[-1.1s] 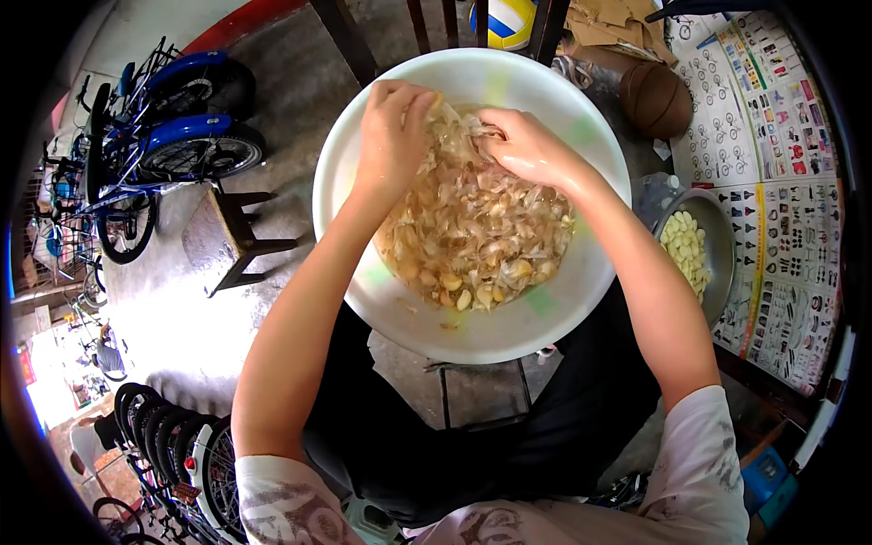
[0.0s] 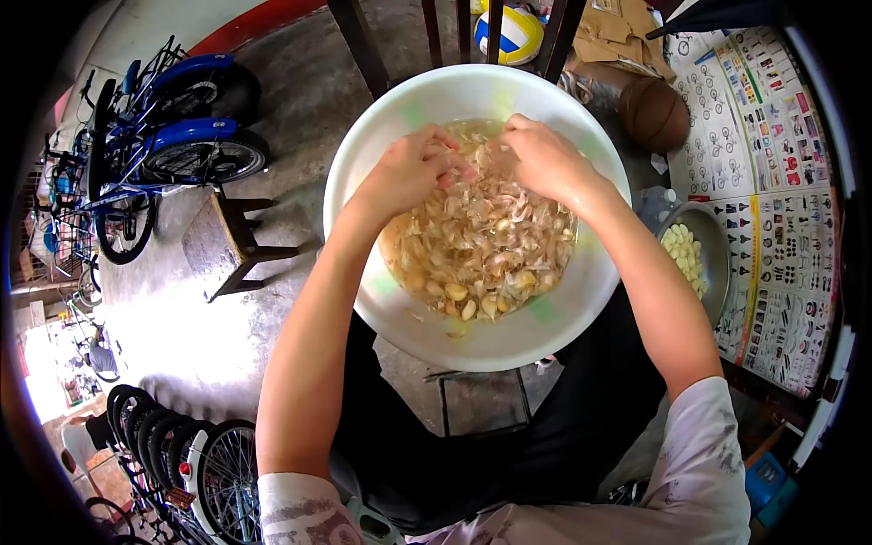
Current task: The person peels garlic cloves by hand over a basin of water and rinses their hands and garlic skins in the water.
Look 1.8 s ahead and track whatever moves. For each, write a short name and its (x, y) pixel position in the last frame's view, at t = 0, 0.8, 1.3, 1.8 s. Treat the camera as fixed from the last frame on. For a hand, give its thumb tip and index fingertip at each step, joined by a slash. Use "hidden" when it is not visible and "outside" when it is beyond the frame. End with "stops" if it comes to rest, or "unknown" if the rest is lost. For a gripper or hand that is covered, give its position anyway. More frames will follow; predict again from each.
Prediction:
garlic clove: hidden (473, 127) (469, 129) (437, 117)
left hand: (455, 152)/(455, 165) (468, 130)/(471, 133) (472, 133)/(469, 126) (434, 107)/(434, 96)
right hand: (515, 160)/(503, 150) (482, 128)/(483, 120) (477, 126)/(480, 123) (482, 159)/(485, 157)

